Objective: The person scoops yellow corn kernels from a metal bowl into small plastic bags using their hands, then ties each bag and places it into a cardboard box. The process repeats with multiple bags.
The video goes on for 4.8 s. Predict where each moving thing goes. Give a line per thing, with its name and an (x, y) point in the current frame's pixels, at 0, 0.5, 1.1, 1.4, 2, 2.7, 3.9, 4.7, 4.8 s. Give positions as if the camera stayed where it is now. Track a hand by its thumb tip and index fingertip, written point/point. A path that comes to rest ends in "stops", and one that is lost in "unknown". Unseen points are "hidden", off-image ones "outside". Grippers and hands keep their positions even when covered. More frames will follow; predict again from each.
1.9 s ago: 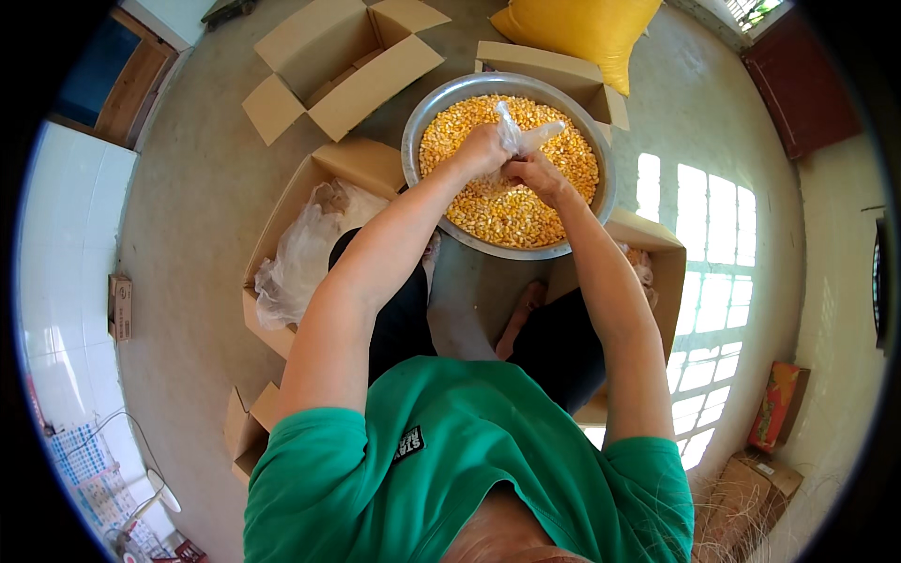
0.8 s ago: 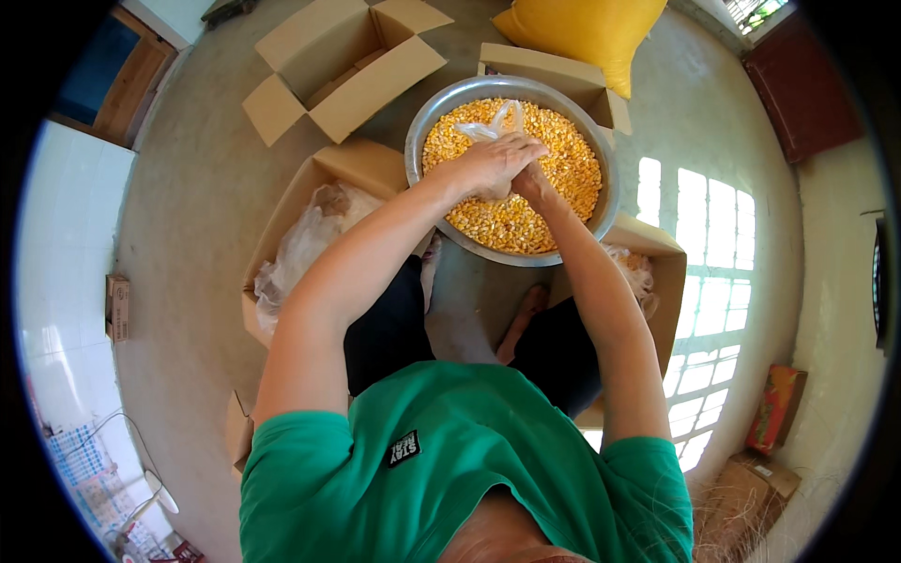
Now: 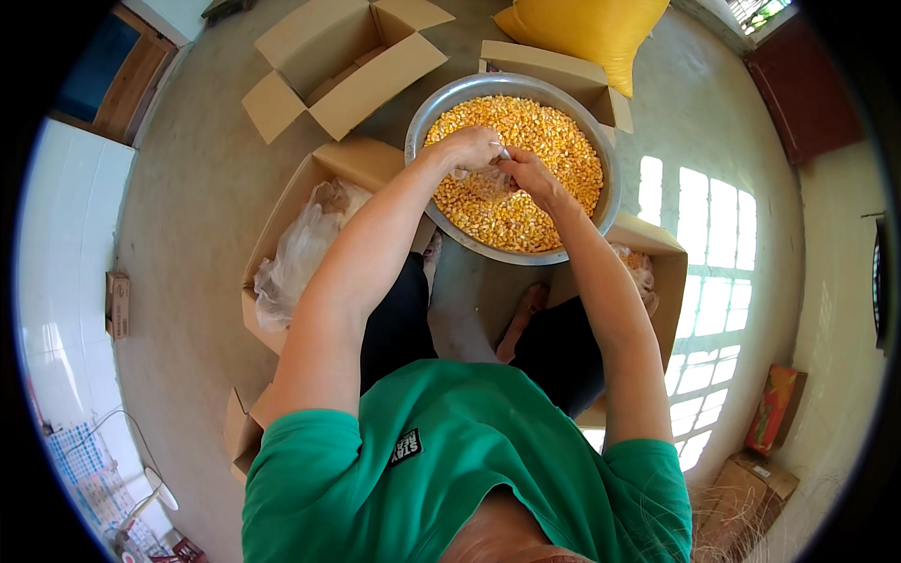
small plastic bag filled with corn: (486, 182) (482, 180) (487, 183) (486, 187) (448, 207) (561, 175) (604, 372) stops
left hand: (499, 155)/(492, 155) (495, 142)/(495, 139) (486, 157)/(491, 155) (486, 158)/(490, 158) (475, 167)/(479, 178) (498, 144)/(484, 150) (489, 193)/(479, 191) (494, 193)/(481, 191) (499, 178)/(488, 174)
right hand: (498, 164)/(490, 164) (501, 161)/(506, 159) (497, 165)/(496, 158) (488, 159)/(483, 158) (455, 194)/(453, 194) (566, 152)/(573, 156) (618, 377)/(618, 380) (606, 379)/(608, 379) (600, 388)/(602, 383)

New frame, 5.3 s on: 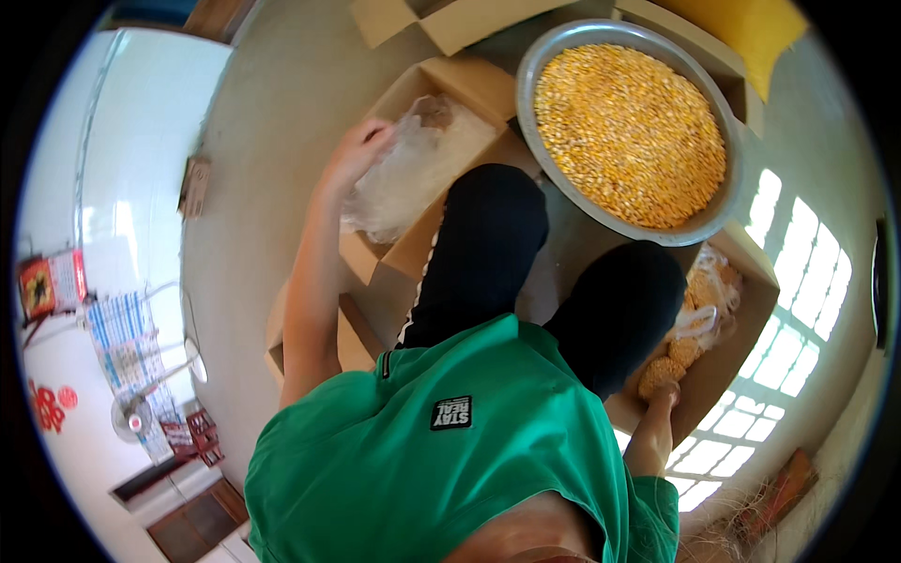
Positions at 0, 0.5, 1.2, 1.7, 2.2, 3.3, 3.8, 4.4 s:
small plastic bag filled with corn: (659, 376) (658, 375) (655, 385) (648, 404) hidden hidden hidden hidden
clear plastic bag: hidden hidden (378, 153) (343, 165) (461, 21) (644, 32) (681, 92) (658, 122)
left hand: (390, 133)/(394, 137) (378, 204)/(368, 194) (366, 183)/(369, 178) (318, 153)/(324, 145) outside (616, 51)/(643, 51) (633, 158)/(639, 146) (654, 134)/(663, 46)
right hand: (658, 384)/(660, 385) (654, 388)/(661, 386) (809, 251)/(810, 235) (615, 132)/(616, 133) (605, 39)/(564, 43) (700, 76)/(665, 88) (714, 89)/(700, 85) (682, 83)/(682, 95)

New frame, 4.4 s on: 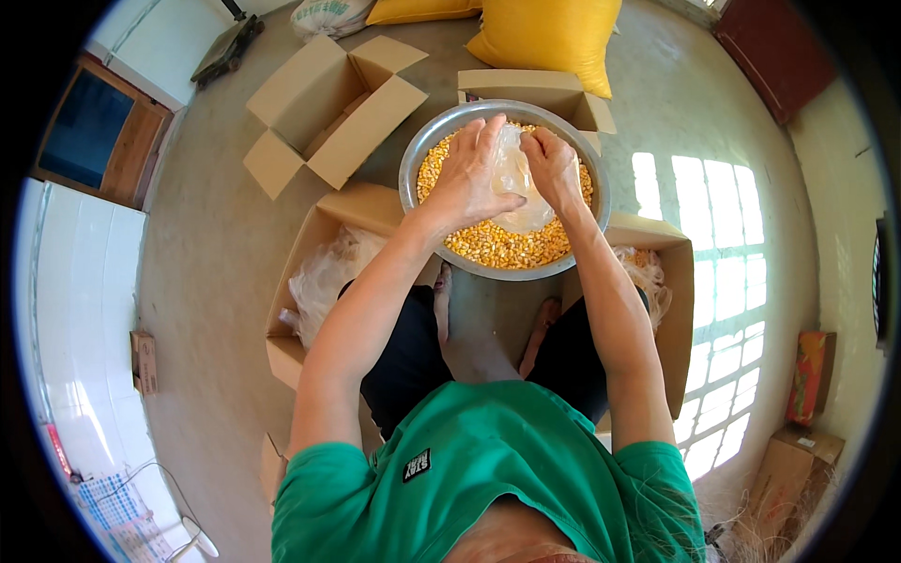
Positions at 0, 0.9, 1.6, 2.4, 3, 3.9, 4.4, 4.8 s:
clear plastic bag: (518, 180) (479, 176) (484, 154) (520, 167) (520, 184) (447, 123) (478, 150) (486, 167)
left hand: (517, 192)/(500, 119) (436, 144)/(444, 132) (433, 136)/(425, 146) (457, 165)/(454, 150) (497, 181)/(489, 182) (389, 97)/(409, 116) (414, 107)/(433, 124) (435, 120)/(449, 138)
right hand: (526, 137)/(531, 147) (518, 176)/(513, 161) (538, 143)/(547, 124) (555, 148)/(550, 143) (531, 148)/(524, 150) (482, 175)/(491, 168) (455, 230)/(456, 209) (469, 227)/(474, 221)

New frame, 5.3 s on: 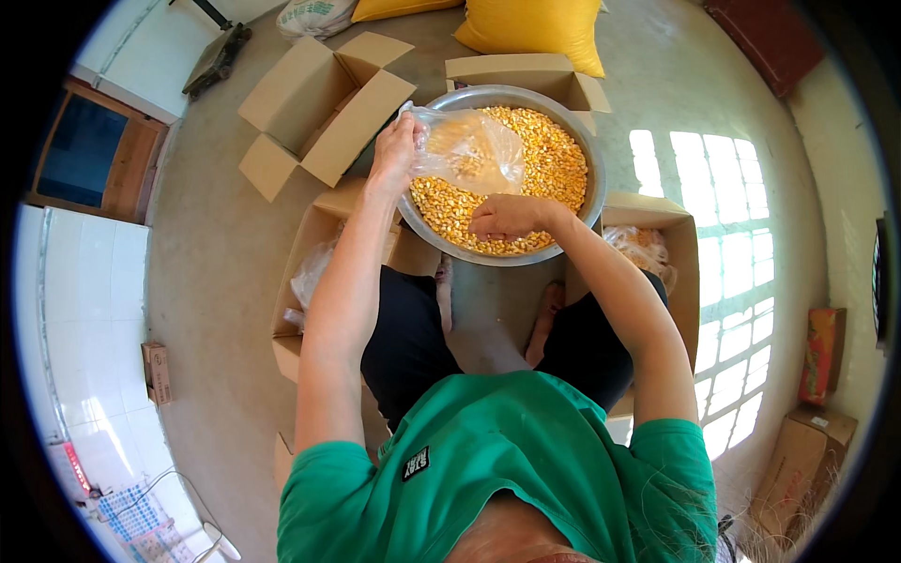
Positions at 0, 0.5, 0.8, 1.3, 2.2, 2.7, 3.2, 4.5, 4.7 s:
clear plastic bag: (469, 149) (473, 151) (468, 156) (458, 155) (469, 157) (469, 158) (477, 163) (467, 163) (467, 168)
left hand: (411, 113)/(424, 131) (460, 143)/(458, 161) (470, 154)/(466, 177) (439, 144)/(445, 165) (442, 145)/(434, 173) (432, 158)/(417, 143) (429, 152)/(420, 156) (431, 155)/(424, 155) (435, 156)/(425, 156)
right hand: (476, 226)/(486, 235) (499, 139)/(496, 150) (506, 119)/(501, 127) (463, 129)/(464, 130) (522, 113)/(520, 135) (517, 168)/(522, 151) (496, 208)/(509, 196) (478, 147)/(483, 163) (457, 147)/(466, 154)

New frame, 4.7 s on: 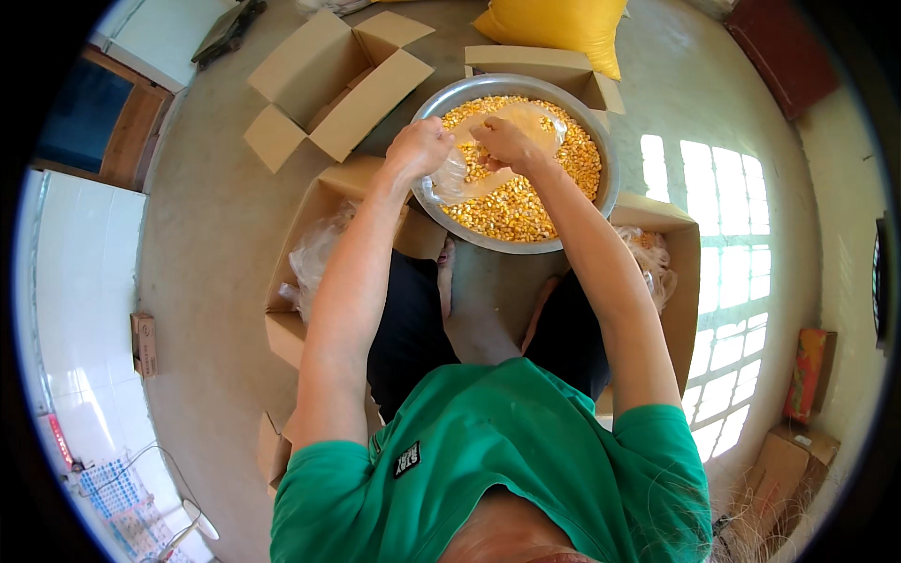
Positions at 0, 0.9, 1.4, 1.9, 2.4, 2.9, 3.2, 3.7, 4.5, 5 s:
right hand: (470, 133)/(478, 140) (562, 115)/(562, 123) (527, 181)/(539, 173) (497, 202)/(515, 198) (518, 194)/(523, 196) (515, 155)/(516, 169) (482, 127)/(479, 140) (487, 130)/(483, 142) (538, 158)/(546, 150) (508, 190)/(522, 174)

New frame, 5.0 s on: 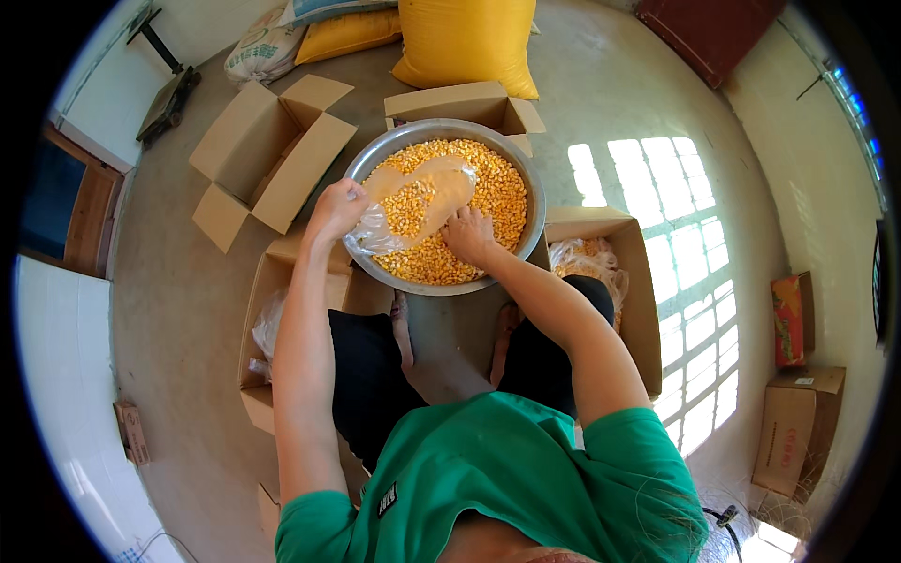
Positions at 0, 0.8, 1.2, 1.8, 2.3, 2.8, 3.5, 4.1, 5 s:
right hand: (444, 233)/(455, 214) (439, 239)/(451, 238) (453, 227)/(459, 230) (433, 194)/(439, 208) (405, 175)/(403, 169) (425, 169)/(417, 177) (450, 222)/(453, 206) (439, 256)/(451, 243) (454, 236)/(462, 236)

